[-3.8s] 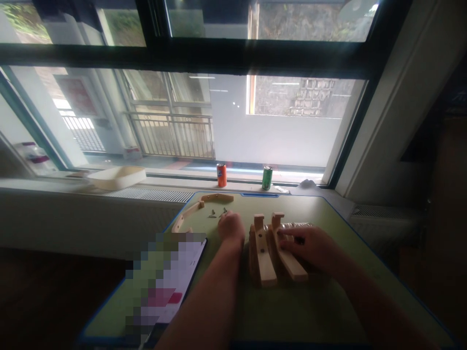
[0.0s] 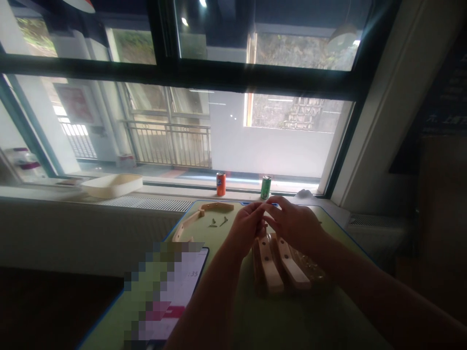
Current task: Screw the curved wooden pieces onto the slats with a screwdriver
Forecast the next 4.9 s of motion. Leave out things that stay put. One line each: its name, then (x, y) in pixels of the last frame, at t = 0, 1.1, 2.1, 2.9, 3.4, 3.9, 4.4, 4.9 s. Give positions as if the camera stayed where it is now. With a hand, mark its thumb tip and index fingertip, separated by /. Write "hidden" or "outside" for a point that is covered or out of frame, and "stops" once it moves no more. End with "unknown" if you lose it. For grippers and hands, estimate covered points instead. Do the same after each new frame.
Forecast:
black-handled screwdriver: hidden hidden (298, 235) (296, 237) (294, 239) (296, 238) (320, 210) (304, 216)
left hand: (265, 206)/(270, 209) (282, 223)/(281, 229) (278, 241)/(282, 241) (277, 242)/(282, 246) (276, 245)/(282, 248) (277, 245)/(282, 247) (278, 241)/(283, 242) (281, 244)/(284, 244)
right hand: (271, 217)/(266, 206) (289, 239)/(283, 229) (287, 237)/(280, 233) (286, 240)/(285, 241) (285, 243)/(283, 244) (284, 242)/(284, 244) (313, 213)/(309, 202) (297, 216)/(299, 201)

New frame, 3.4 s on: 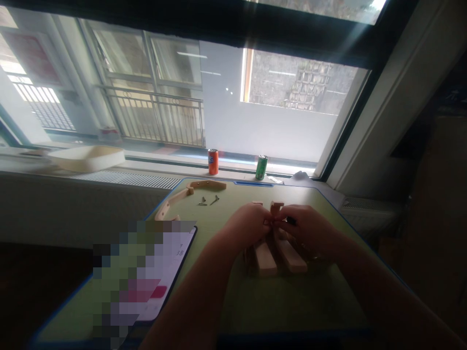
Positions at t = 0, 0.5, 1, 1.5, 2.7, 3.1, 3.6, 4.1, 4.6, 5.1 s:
black-handled screwdriver: (290, 221) (291, 220) (323, 190) (302, 196) (310, 191) (314, 192) (310, 194) (304, 196) (294, 193) (294, 193)
small metal screw: hidden hidden (276, 222) (277, 221) (276, 221) (282, 205) (279, 205) (279, 211) (279, 216) (279, 221)
left hand: (269, 226)/(275, 229) (270, 226)/(275, 228) (272, 222)/(277, 223) (275, 225)/(277, 225) (275, 222)/(277, 224) (276, 207)/(283, 205) (281, 209)/(283, 203) (286, 213)/(287, 215) stops
right hand: (279, 224)/(277, 225) (278, 223)/(278, 226) (313, 193)/(310, 180) (294, 196)/(299, 181) (305, 191)/(301, 187) (305, 195)/(300, 185) (302, 202)/(298, 190) (297, 205)/(290, 194) stops

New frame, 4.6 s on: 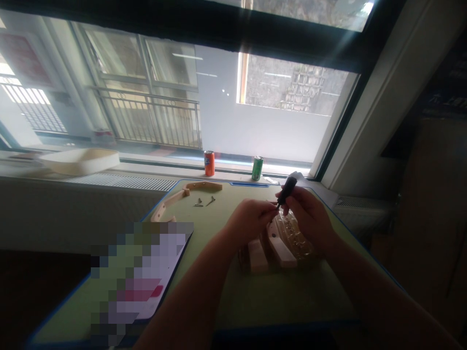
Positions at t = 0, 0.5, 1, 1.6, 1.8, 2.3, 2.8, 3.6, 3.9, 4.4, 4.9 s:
black-handled screwdriver: (285, 193) (285, 193) (283, 195) (286, 195) (287, 193) (285, 192) (287, 192) (292, 196) stops
small metal screw: (271, 215) (271, 220) (269, 225) (271, 225) (271, 221) (272, 223) hidden hidden hidden hidden hidden

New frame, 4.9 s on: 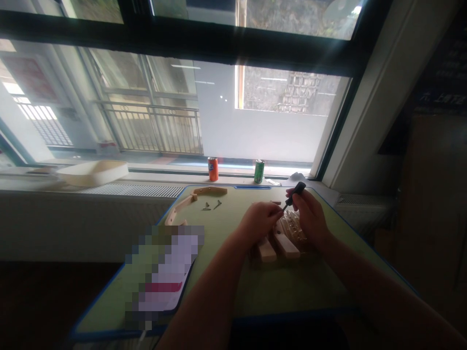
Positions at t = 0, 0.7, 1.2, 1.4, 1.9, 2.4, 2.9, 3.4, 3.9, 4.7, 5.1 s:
right hand: (295, 196)/(289, 192) (289, 199)/(285, 192) (289, 199)/(287, 197) (287, 200)/(290, 200) (289, 200)/(285, 197) (293, 198)/(288, 197) (291, 200)/(286, 195) stops

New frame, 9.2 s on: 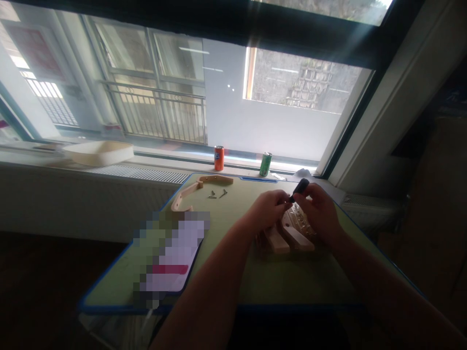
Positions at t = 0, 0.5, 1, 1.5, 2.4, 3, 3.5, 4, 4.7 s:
black-handled screwdriver: (298, 192) (298, 190) (298, 190) (298, 191) (312, 199) (299, 192) (295, 192) (312, 199) (313, 201)
left hand: (292, 205)/(291, 205) (292, 205)/(294, 206) (291, 204)/(294, 207) (292, 206)/(292, 207) (299, 210)/(293, 209) (294, 206)/(290, 206) (294, 204)/(291, 210) (272, 188)/(277, 181) (282, 190)/(270, 201)
right hand: (296, 197)/(299, 197) (297, 195)/(299, 195) (299, 195)/(300, 194) (297, 196)/(301, 194) (295, 198)/(300, 190) (297, 196)/(295, 191) (298, 196)/(297, 194) (314, 189)/(307, 194) (312, 190)/(308, 197)

